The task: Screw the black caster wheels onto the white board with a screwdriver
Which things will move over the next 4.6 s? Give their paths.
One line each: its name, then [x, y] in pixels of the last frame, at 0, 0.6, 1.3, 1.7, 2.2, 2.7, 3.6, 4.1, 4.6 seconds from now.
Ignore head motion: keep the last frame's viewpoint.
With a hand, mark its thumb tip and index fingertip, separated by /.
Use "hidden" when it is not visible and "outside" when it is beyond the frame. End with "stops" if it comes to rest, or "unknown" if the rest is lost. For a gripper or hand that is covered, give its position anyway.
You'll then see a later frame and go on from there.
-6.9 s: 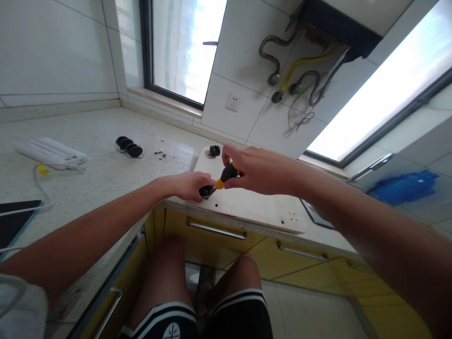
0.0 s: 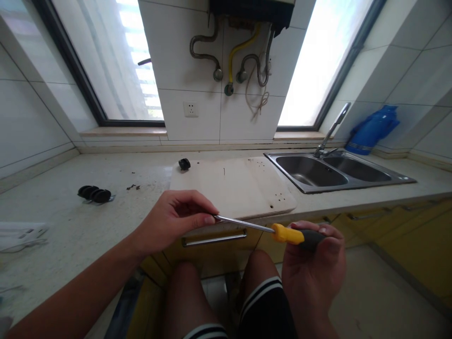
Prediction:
yellow and black screwdriver: [287, 234] [289, 240] [255, 235] [198, 218] [196, 217] [195, 218] [166, 194] [159, 195] [164, 194]
small dark screw: [215, 217] [215, 214] [191, 232] [165, 220] [166, 219] [165, 220] hidden hidden hidden
left hand: [218, 221]/[217, 214] [214, 213]/[217, 213] [186, 206]/[190, 198] [187, 199]/[195, 199] [187, 199]/[195, 199] [188, 199]/[196, 199] [189, 196]/[187, 200] [187, 198]/[183, 205] unknown
right hand: [334, 238]/[321, 233] [331, 249]/[322, 237] [262, 235]/[279, 223] [200, 224]/[207, 209] [197, 222]/[203, 210] [196, 223]/[202, 210] [149, 197]/[169, 184] [143, 206]/[154, 185] [152, 204]/[163, 177]

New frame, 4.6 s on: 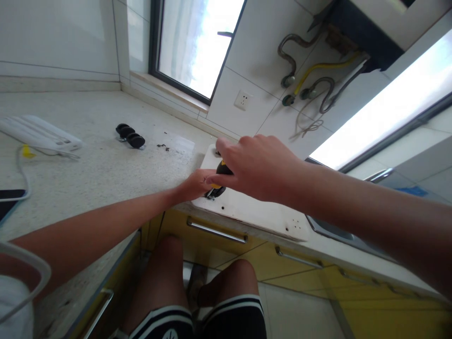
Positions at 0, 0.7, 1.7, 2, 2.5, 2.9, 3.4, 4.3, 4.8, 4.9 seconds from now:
yellow and black screwdriver: [222, 172] [227, 175] [231, 180] [229, 180] stops
right hand: [211, 177]/[224, 156] [216, 180]/[229, 162] [226, 181]/[230, 167] [223, 175]/[235, 166] [220, 182]/[224, 169] [222, 186]/[226, 174] [223, 173]/[245, 172] [222, 182]/[232, 170] [224, 174]/[246, 172] [223, 174]/[244, 171]

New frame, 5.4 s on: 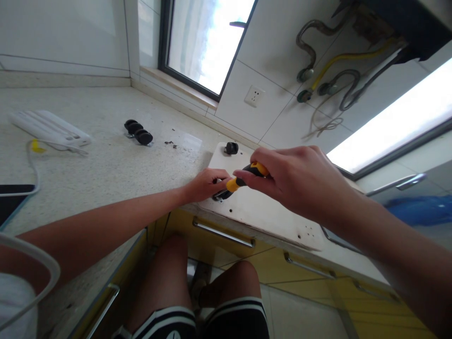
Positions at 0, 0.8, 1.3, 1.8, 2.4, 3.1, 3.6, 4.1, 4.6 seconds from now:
yellow and black screwdriver: [238, 181] [238, 186] [234, 184] [238, 185] [236, 183] [274, 209] [254, 272] [243, 304] [250, 304]
left hand: [233, 181]/[226, 189] [234, 182]/[226, 189] [233, 181]/[225, 189] [235, 182]/[224, 189] [233, 183]/[222, 190] [236, 180]/[235, 186] [179, 151]/[179, 151] stops
right hand: [235, 175]/[256, 173] [235, 188]/[251, 181] [223, 182]/[235, 172] [226, 185]/[246, 173] [228, 188]/[234, 172] [279, 199]/[288, 209] unknown

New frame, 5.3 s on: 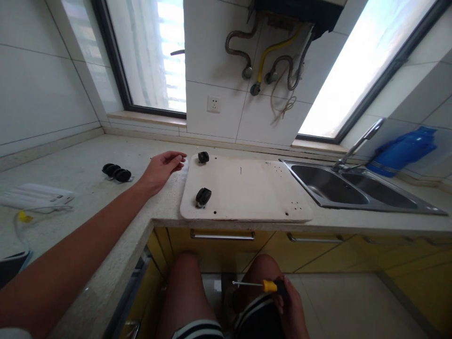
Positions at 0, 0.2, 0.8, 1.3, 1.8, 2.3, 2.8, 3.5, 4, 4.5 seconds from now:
yellow and black screwdriver: [269, 285] [268, 261] [264, 239] [265, 242] [260, 245] [258, 239] [276, 213] [182, 148] [188, 154] [190, 157]
small dark screw: [184, 159] [205, 168] [226, 191] [226, 193] [225, 192] [228, 191] [232, 172] [173, 183] [182, 183] [185, 187]
left hand: [186, 154]/[185, 158] [208, 167]/[207, 167] [227, 187]/[225, 187] [229, 190]/[226, 189] [228, 187]/[226, 188] [226, 184]/[228, 170] [227, 219]/[230, 208] [233, 224]/[230, 212] [230, 219]/[232, 208] [230, 217]/[231, 208]
right hand: [283, 276]/[277, 289] [291, 276]/[274, 260] [285, 263]/[275, 239] [285, 267]/[279, 244] [265, 274]/[276, 251] [271, 262]/[268, 242] [289, 230]/[291, 214] [171, 131]/[186, 141] [176, 142]/[188, 145] [178, 142]/[188, 146]

